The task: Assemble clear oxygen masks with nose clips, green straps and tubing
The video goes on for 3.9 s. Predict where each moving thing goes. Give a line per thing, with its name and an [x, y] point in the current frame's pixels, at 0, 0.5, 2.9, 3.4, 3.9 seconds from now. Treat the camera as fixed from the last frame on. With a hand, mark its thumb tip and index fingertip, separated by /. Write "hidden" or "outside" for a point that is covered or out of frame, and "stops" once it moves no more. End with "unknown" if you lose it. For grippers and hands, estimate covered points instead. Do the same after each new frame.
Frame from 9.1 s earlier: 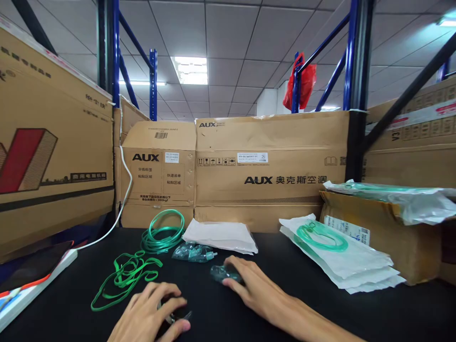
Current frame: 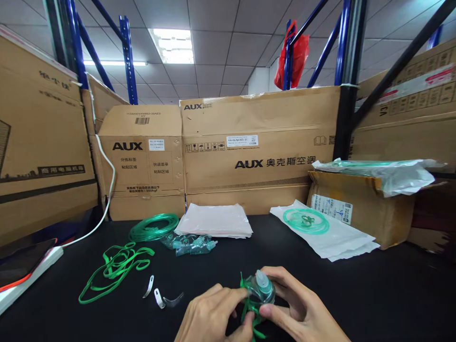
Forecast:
clear oxygen mask: [259, 292] [267, 291] hidden [257, 297] [252, 302]
green elastic strap: [251, 312] [251, 308] [122, 258] [111, 260] [111, 260]
curved metal nose clip: hidden hidden hidden [242, 283] [237, 302]
left hand: [240, 310]/[250, 296] [241, 304]/[250, 305] [135, 252]/[139, 235] [238, 286]/[238, 289] [230, 307]/[242, 309]

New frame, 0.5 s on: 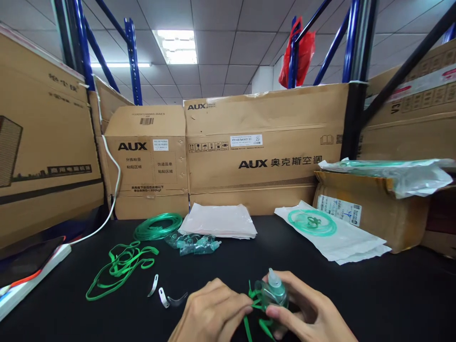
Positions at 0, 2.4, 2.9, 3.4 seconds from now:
clear oxygen mask: [272, 294] hidden [262, 299] [257, 305]
green elastic strap: [256, 312] [127, 257] [117, 259] [117, 259]
curved metal nose clip: hidden hidden [247, 285] [242, 304]
left hand: [246, 307]/[255, 308] [140, 252]/[144, 234] [242, 288]/[243, 291] [235, 309]/[246, 311]

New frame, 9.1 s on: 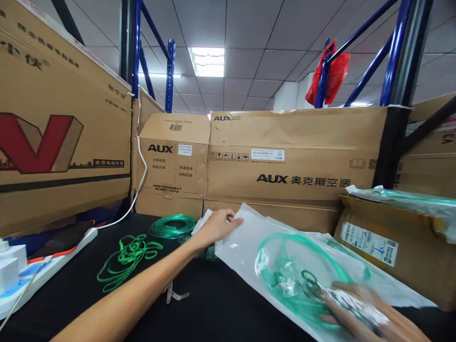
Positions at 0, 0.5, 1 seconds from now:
white and clear packaging pouch: [274, 266] [230, 225] [235, 227]
left hand: [243, 220]/[237, 222] [205, 210]/[202, 206] [256, 271]/[254, 274]

